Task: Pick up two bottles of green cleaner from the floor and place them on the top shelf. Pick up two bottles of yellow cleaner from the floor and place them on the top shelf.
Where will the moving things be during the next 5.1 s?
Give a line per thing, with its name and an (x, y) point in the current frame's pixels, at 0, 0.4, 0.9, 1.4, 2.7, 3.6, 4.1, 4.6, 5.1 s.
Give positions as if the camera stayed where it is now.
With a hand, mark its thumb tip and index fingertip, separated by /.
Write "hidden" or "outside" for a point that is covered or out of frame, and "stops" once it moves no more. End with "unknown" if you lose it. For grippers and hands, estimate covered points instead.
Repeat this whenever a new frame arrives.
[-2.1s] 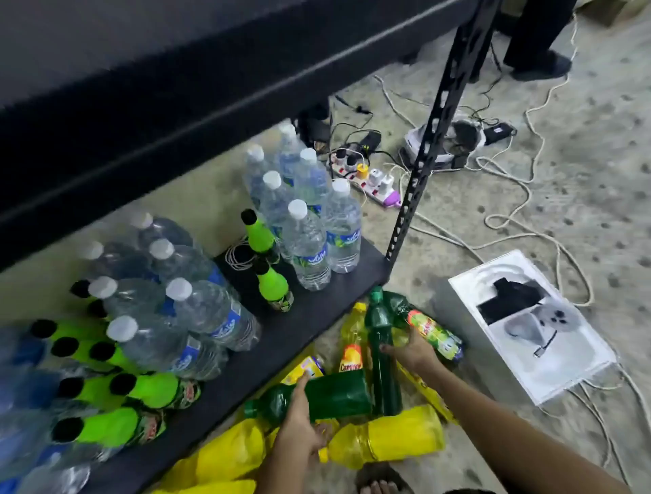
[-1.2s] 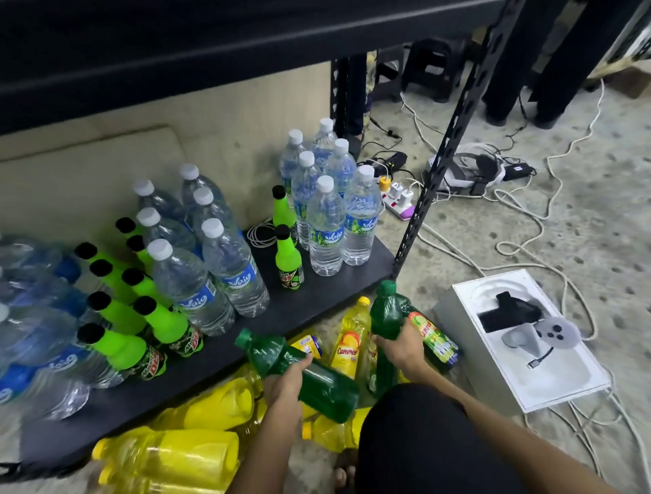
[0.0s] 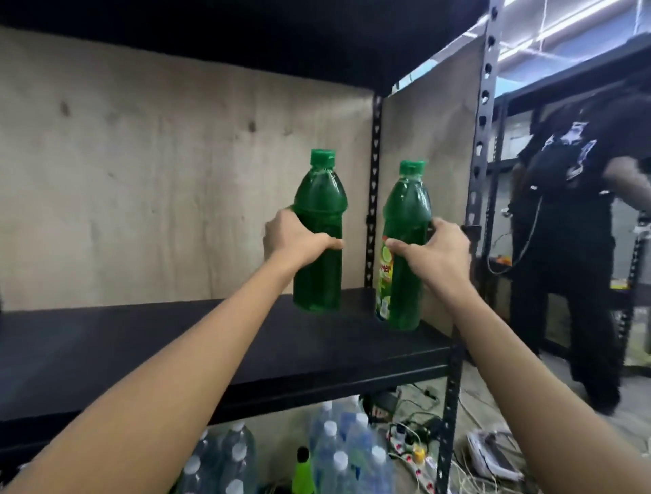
green cleaner bottle: (319, 234) (332, 252) (338, 251) stops
green cleaner bottle: (405, 247) (377, 250) (375, 253) (366, 263) stops
yellow cleaner bottle: hidden hidden hidden hidden outside outside outside (303, 249) (306, 243)
yellow cleaner bottle: hidden hidden hidden hidden outside outside (243, 445) (379, 255) (367, 254)
left hand: (350, 240)/(314, 221) (353, 250)/(327, 243) (357, 253)/(337, 241) (327, 291)/(306, 264) outside outside outside (333, 249)/(294, 246) (330, 246)/(299, 239)
right hand: (382, 239)/(410, 230) (362, 246)/(381, 239) (365, 246)/(385, 241) (347, 314)/(362, 284) outside outside outside/(229, 444) (354, 256)/(380, 250) (347, 251)/(370, 252)

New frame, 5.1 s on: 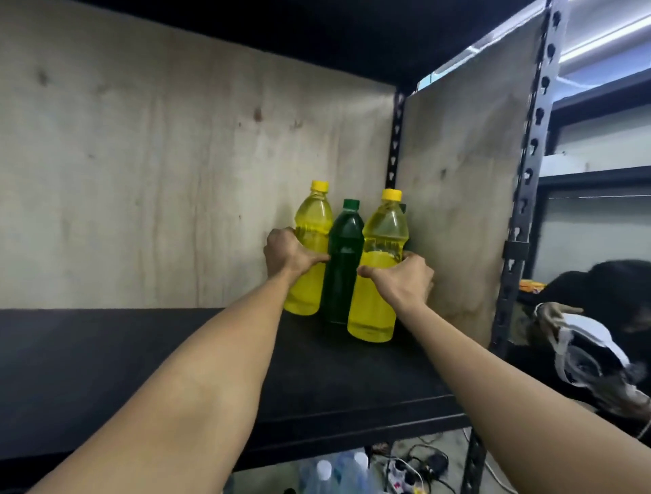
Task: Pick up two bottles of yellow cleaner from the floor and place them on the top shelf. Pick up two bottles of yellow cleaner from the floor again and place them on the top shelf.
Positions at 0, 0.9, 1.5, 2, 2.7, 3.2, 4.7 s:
yellow cleaner bottle: outside outside outside outside outside outside (337, 268)
yellow cleaner bottle: hidden hidden outside outside outside outside (423, 281)
left hand: (339, 255)/(302, 245) (297, 317)/(282, 269) outside outside outside outside (358, 273)/(312, 243)
right hand: (358, 262)/(385, 266) (337, 305)/(381, 275) outside outside outside outside (401, 288)/(427, 281)

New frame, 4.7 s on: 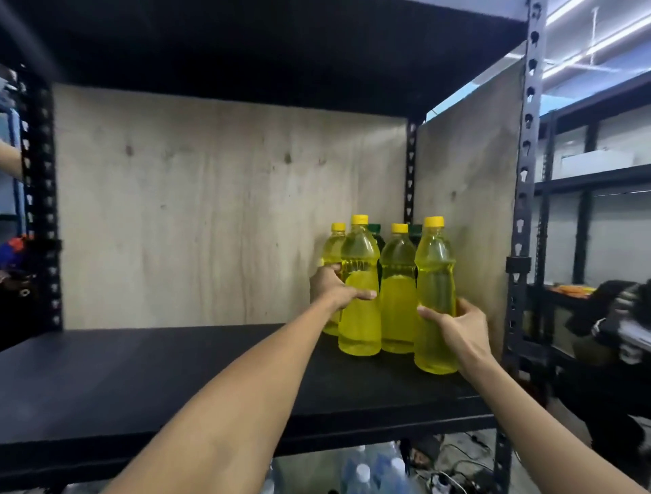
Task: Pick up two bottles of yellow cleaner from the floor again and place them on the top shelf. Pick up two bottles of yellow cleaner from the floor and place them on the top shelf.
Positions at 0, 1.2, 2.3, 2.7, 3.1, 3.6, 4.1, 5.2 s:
yellow cleaner bottle: outside outside outside outside outside outside outside (281, 367)
yellow cleaner bottle: outside outside outside outside outside outside outside (441, 410)
left hand: (378, 290)/(338, 265) (359, 411)/(345, 374) unknown
right hand: (414, 302)/(443, 294) (404, 432)/(433, 388) outside outside outside outside outside (403, 453)/(449, 390)

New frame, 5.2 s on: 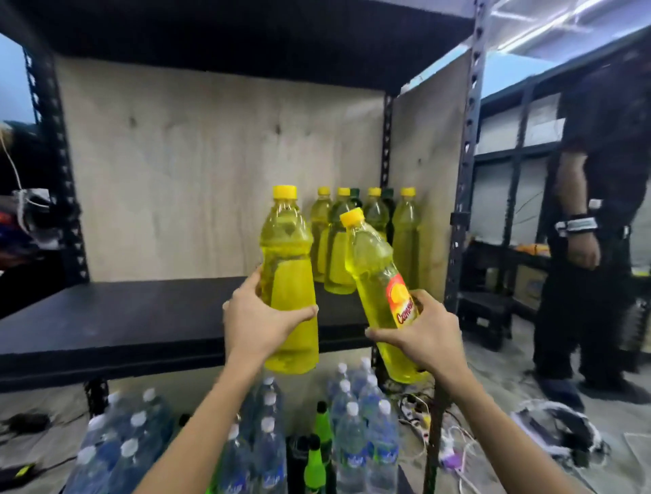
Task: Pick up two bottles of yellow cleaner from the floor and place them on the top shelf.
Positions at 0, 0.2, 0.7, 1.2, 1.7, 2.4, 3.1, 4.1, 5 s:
yellow cleaner bottle: (288, 280) (314, 238) (325, 246) stops
yellow cleaner bottle: (384, 297) (389, 248) (374, 249) stops
yellow cleaner bottle: outside outside outside outside outside outside outside outside (289, 240)
yellow cleaner bottle: outside outside outside outside outside outside outside outside (374, 248)
left hand: (318, 306)/(272, 264) (344, 257)/(299, 224) (346, 259)/(311, 232) (349, 266)/(308, 241) (340, 345)/(335, 312) outside outside outside/(335, 460) (314, 258)/(272, 228)
right hand: (364, 331)/(399, 301) (366, 269)/(408, 252) (354, 261)/(391, 257) (351, 265)/(391, 265) (377, 356)/(407, 338) outside outside outside (344, 256)/(392, 232)

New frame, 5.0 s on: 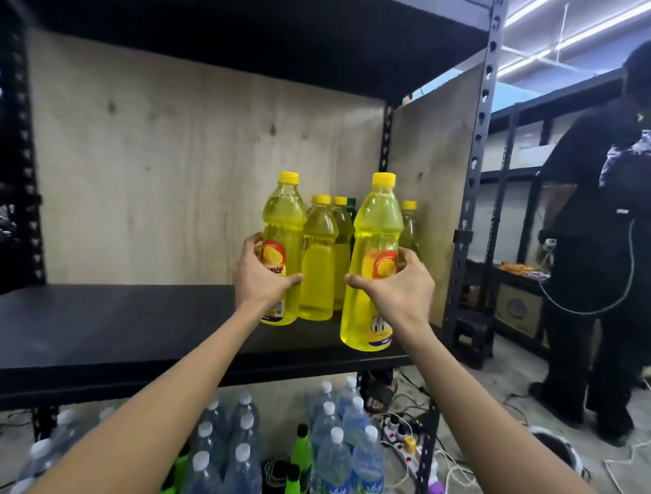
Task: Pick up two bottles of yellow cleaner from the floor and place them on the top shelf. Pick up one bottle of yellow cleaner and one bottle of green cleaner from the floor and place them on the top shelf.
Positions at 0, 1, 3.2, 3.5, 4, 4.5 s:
yellow cleaner bottle: (373, 263) (331, 266) hidden hidden hidden (330, 266)
left hand: (308, 271)/(262, 234) (302, 269)/(275, 241) outside outside outside outside
right hand: (344, 271)/(395, 247) (307, 275)/(356, 255) outside outside outside outside/(443, 467)

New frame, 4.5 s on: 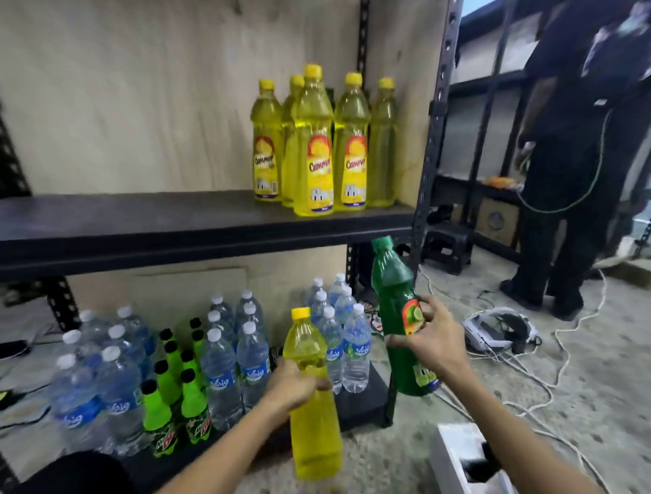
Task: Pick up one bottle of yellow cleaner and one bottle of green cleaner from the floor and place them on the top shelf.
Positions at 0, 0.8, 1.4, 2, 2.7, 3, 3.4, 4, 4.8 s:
green cleaner bottle: (404, 318) (283, 119) (266, 144) (261, 140) (261, 141) (249, 140) (241, 137) (110, 85) (39, 130)
yellow cleaner bottle: (310, 395) (213, 126) (235, 145) (227, 137) stops
left hand: (338, 382)/(311, 366) (247, 121)/(213, 114) (249, 142)/(227, 127) (209, 195)/(210, 178) (283, 176)/(254, 159) (263, 176)/(247, 161) (270, 182)/(233, 160) (164, 145)/(104, 108) (81, 169)/(33, 142)
right hand: (382, 343)/(412, 299) (253, 133)/(302, 107) (242, 160)/(284, 135) (240, 164)/(274, 122) (245, 95)/(267, 49) (228, 101)/(251, 72) (219, 107)/(246, 81) (74, 48)/(108, 14) outside/(30, 78)

